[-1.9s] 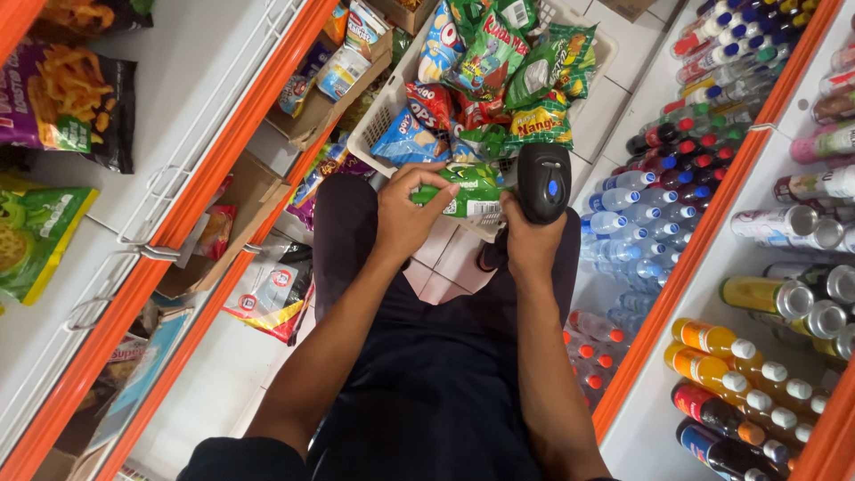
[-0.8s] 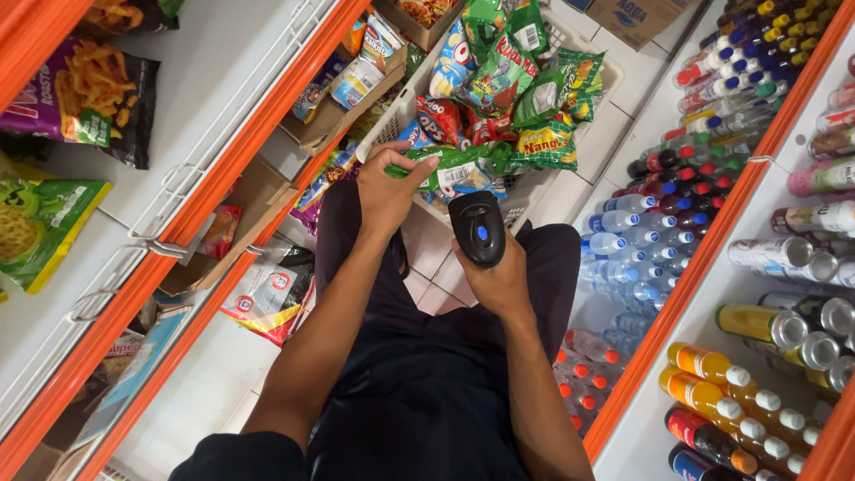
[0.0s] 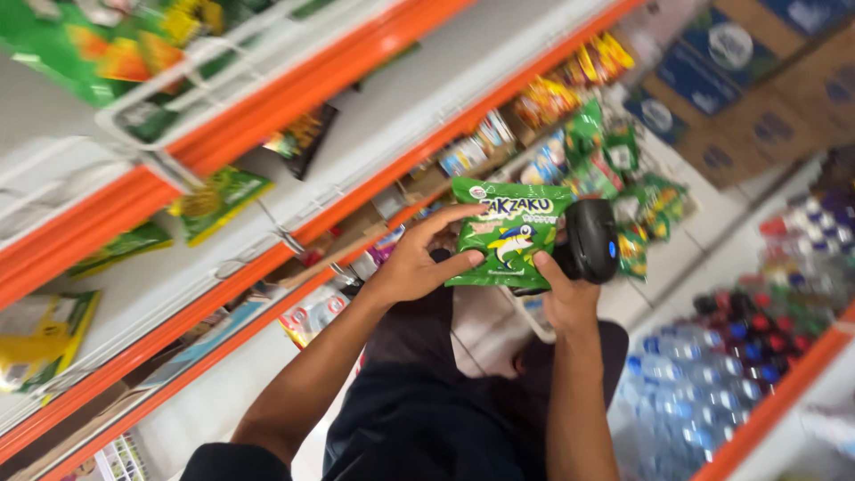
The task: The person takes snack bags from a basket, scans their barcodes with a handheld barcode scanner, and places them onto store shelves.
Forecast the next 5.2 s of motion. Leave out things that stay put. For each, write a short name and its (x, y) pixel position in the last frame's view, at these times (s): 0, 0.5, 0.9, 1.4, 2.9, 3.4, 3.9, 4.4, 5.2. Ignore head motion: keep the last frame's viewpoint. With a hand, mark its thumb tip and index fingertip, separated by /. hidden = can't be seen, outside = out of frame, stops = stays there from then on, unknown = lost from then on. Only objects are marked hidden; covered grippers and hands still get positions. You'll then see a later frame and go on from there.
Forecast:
black handheld barcode scanner: (588, 242) (521, 75) outside outside (603, 312) (599, 311) (612, 292) (614, 300) (622, 291)
green Zakzaku snack bag: (508, 234) (433, 5) outside outside hidden hidden hidden hidden hidden
green and yellow Miki Nangka snack bag: (631, 250) (631, 250) (631, 250) (631, 250) (649, 232) (610, 219) (574, 260) (535, 234) (548, 298)
left hand: (479, 258)/(486, 210) (394, 99)/(390, 13) outside outside (597, 275)/(619, 246) (559, 250)/(559, 236) (504, 271)/(500, 241) (512, 261)/(498, 237) (554, 308)/(563, 269)
right hand: (537, 254)/(564, 225) (465, 93)/(490, 50) (388, 3)/outside outside (591, 300)/(588, 299) (592, 302)/(579, 297) (574, 283)/(589, 271) (578, 297)/(589, 291) (574, 319)/(596, 289)

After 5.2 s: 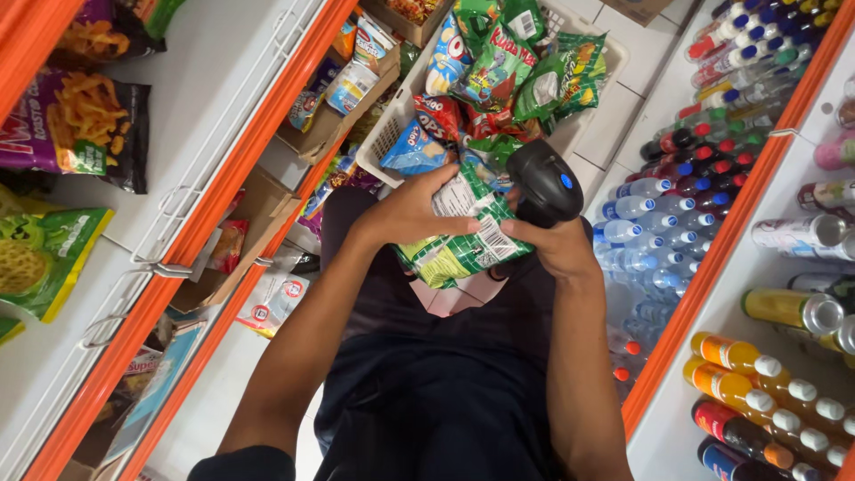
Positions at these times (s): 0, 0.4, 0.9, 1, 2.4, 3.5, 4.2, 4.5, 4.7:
black handheld barcode scanner: (544, 183) (547, 191) (553, 186) (559, 188) (535, 195) (527, 210) (435, 156) (338, 173) (247, 245)
green and yellow Miki Nangka snack bag: (461, 230) (467, 216) (462, 218) (465, 220) (452, 224) (446, 187) (286, 237) outside outside
left hand: (478, 230)/(479, 182) (469, 207)/(444, 159) (462, 208)/(452, 184) (467, 215)/(461, 190) (439, 188)/(444, 177) (436, 205)/(435, 192) (304, 268)/(239, 182) (123, 317)/(37, 260) (14, 377)/outside
right hand: (506, 229)/(518, 189) (492, 219)/(514, 182) (507, 208)/(528, 172) (508, 201)/(529, 175) (477, 222)/(500, 182) (511, 215)/(507, 204) (388, 214)/(398, 154) (306, 217)/(292, 175) (242, 306)/(210, 269)

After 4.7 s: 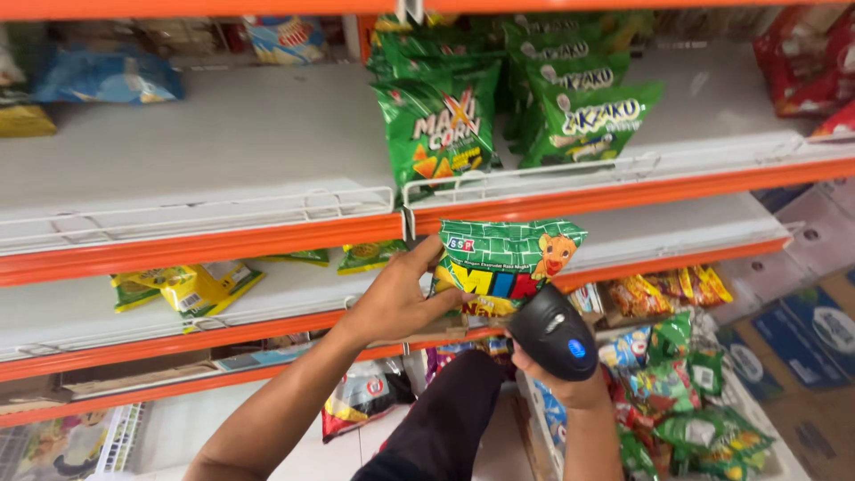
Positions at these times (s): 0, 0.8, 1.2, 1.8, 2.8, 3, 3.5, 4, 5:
black handheld barcode scanner: (553, 334) (598, 287) (556, 253) (365, 162) (600, 422) (627, 468) outside outside outside
green and yellow Miki Nangka snack bag: (505, 267) (555, 226) (516, 188) (345, 107) hidden hidden hidden hidden hidden
light green Kuda Mas snack bag: (664, 385) (664, 385) (664, 385) (664, 385) (664, 385) (664, 385) (654, 384) (598, 433) (620, 439)
left hand: (464, 299)/(462, 256) (439, 219)/(437, 172) (425, 234)/(445, 163) (291, 169)/(221, 60) (571, 396)/(574, 389) (600, 416)/(604, 410) (646, 384)/(630, 359) (584, 402)/(580, 398) (627, 480)/(620, 411)
right hand: (516, 357)/(522, 328) (555, 299)/(573, 260) (514, 267)/(530, 224) (331, 193)/(340, 173) (574, 420)/(578, 415) (611, 456)/(607, 452) (615, 472)/(607, 467) (634, 462)/(639, 467) (668, 460)/(671, 456)

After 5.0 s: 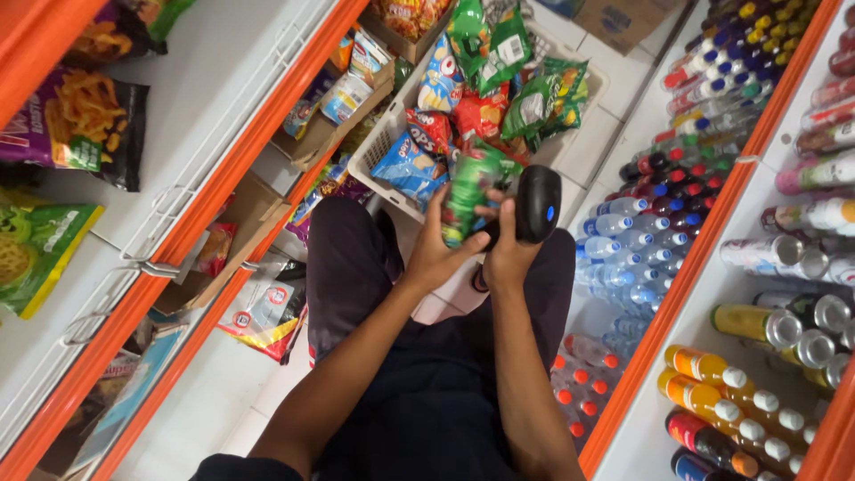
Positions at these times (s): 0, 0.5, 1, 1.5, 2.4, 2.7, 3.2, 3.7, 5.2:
black handheld barcode scanner: (536, 206) (535, 207) (540, 181) (478, 232) (473, 234) (519, 208) (457, 204) (192, 292) (140, 272)
light green Kuda Mas snack bag: (474, 191) (474, 179) (456, 150) (417, 126) (416, 135) (425, 146) (399, 218) outside outside
left hand: (486, 245)/(448, 189) (448, 202)/(437, 174) (454, 197)/(424, 153) (422, 169)/(385, 134) (413, 172)/(382, 141) (424, 197)/(397, 163) (348, 270)/(319, 232) outside (120, 299)/(94, 300)
right hand: (504, 202)/(506, 193) (496, 223)/(514, 194) (491, 200)/(516, 175) (453, 250)/(461, 256) (443, 250)/(456, 248) (481, 217)/(485, 204) (440, 207)/(406, 190) (165, 340)/(154, 293) (114, 335)/(80, 248)

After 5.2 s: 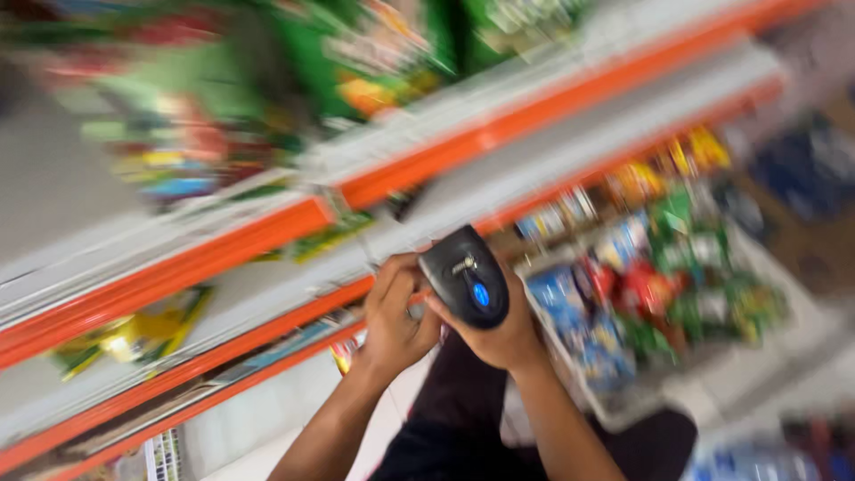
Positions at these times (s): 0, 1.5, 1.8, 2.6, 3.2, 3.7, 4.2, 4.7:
black handheld barcode scanner: (464, 277) (688, 360) (714, 370) (712, 383) (724, 396) (756, 411) (640, 397) (729, 411)
green Zakzaku snack bag: (715, 305) (609, 306) (617, 319) (624, 320) (621, 329) (637, 339) (623, 310) (626, 317)
left hand: (432, 285)/(428, 279) (622, 300)/(623, 297) (619, 314)/(612, 291) (614, 324)/(608, 288) (620, 367)/(632, 316) (625, 374)/(640, 343) (623, 356)/(636, 317) (614, 365)/(627, 332)
right hand: (429, 304)/(444, 248) (675, 353)/(665, 343) (670, 345)/(689, 347) (666, 367)/(690, 366) (670, 380)/(688, 376) (703, 388)/(721, 390) (610, 403)/(626, 399) (680, 395)/(695, 385)

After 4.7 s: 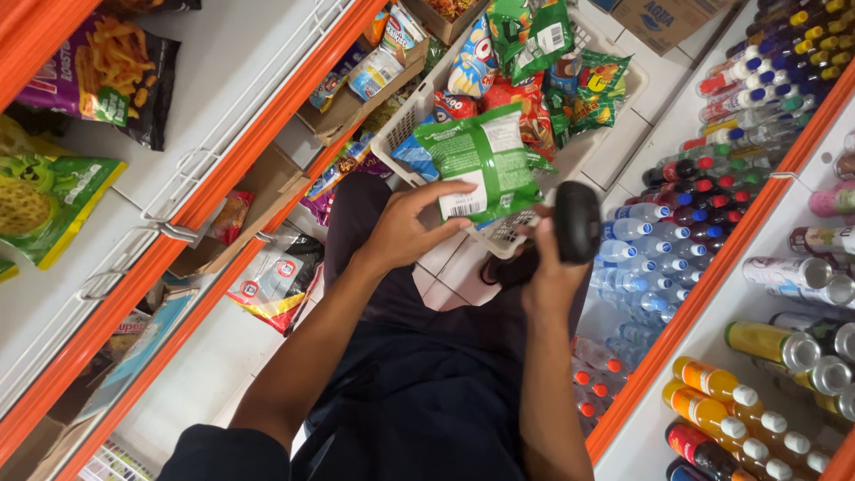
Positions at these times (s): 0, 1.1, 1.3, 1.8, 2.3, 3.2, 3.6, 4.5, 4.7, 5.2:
black handheld barcode scanner: (574, 223) (547, 208) (534, 207) (423, 182) (358, 101) outside outside outside (390, 56) (500, 209)
green Zakzaku snack bag: (478, 164) (477, 207) (463, 208) (334, 212) (158, 47) hidden hidden hidden hidden hidden
left hand: (465, 226)/(468, 187) (450, 233)/(456, 206) (437, 240)/(441, 205) (317, 255)/(302, 202) (137, 150)/(16, 47) unknown
right hand: (532, 226)/(544, 210) (512, 230)/(529, 194) (491, 231)/(509, 195) (382, 226)/(390, 167) (301, 153)/(292, 92) outside outside outside (344, 88)/(378, 28) (484, 209)/(484, 204)

